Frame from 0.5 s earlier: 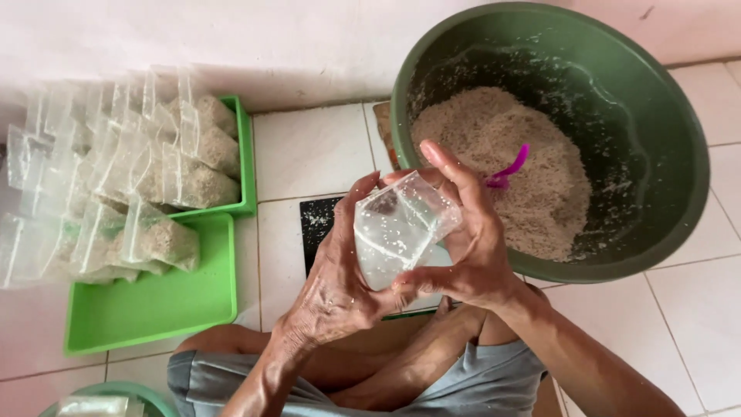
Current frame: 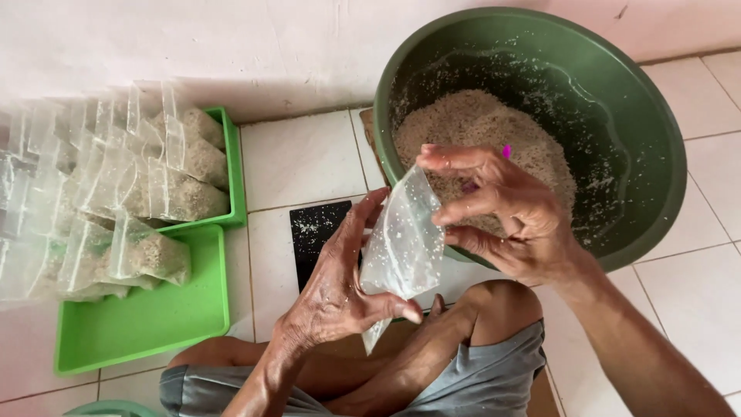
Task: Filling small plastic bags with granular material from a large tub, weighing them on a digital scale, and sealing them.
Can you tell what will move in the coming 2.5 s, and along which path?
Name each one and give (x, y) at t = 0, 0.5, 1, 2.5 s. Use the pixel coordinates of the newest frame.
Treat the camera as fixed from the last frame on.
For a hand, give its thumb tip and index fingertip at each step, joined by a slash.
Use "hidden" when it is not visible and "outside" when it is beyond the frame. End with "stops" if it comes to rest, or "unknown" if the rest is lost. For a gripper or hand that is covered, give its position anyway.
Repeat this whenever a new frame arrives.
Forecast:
empty clear plastic bag: (402, 246) (404, 258) (493, 121) (461, 102)
magenta plastic scoop: (489, 171) (489, 171) hidden (533, 195)
left hand: (423, 323)/(394, 194) (417, 284)/(418, 240) (495, 189)/(481, 109) (479, 133)/(440, 74)
right hand: (439, 244)/(443, 226) (476, 242)/(483, 242) (579, 69)/(606, 39) (563, 193)/(567, 191)

